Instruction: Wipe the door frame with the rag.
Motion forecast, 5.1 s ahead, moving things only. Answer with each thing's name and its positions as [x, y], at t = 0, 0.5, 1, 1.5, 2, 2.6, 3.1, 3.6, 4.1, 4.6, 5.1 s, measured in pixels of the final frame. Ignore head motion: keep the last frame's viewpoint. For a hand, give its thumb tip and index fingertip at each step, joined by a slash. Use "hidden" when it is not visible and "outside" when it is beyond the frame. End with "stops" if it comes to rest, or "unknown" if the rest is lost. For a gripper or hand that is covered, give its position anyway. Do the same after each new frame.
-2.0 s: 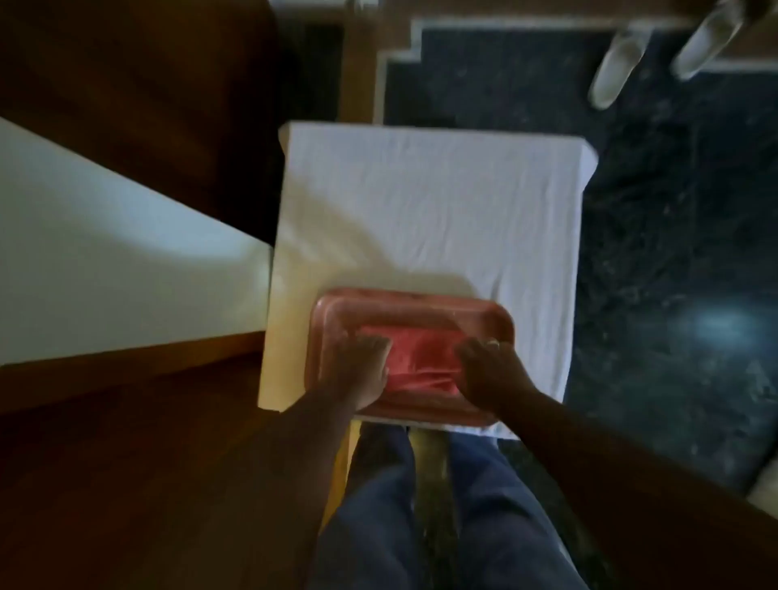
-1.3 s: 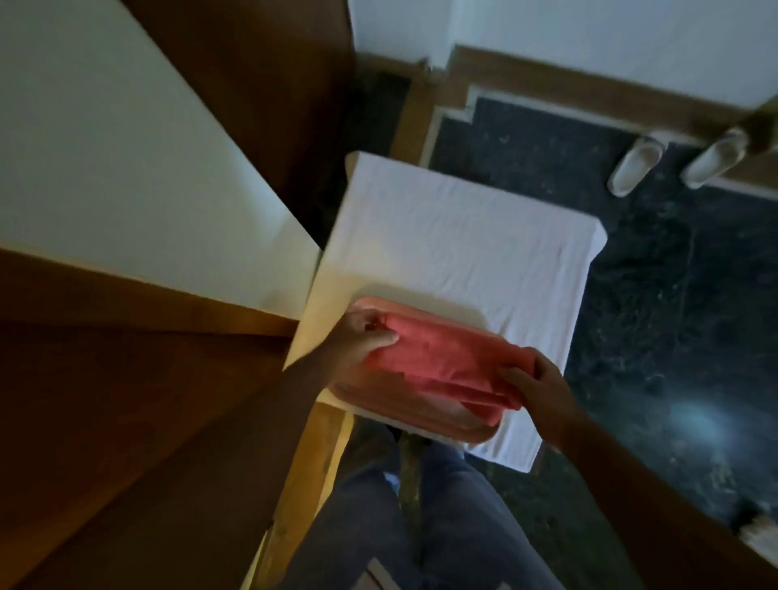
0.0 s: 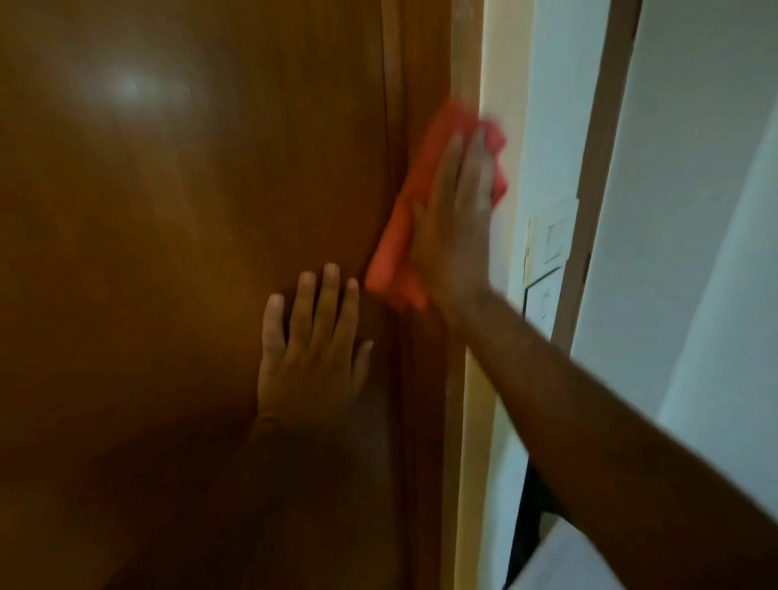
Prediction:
red rag: [433, 204] [435, 439] [430, 75] outside outside outside outside outside outside hidden hidden
left hand: [359, 336]/[341, 277] [359, 337]/[345, 277] [315, 24]/outside [312, 6]/outside outside outside outside unknown
right hand: [418, 191]/[457, 139] [408, 448]/[432, 404] [404, 62]/outside outside outside outside outside unknown

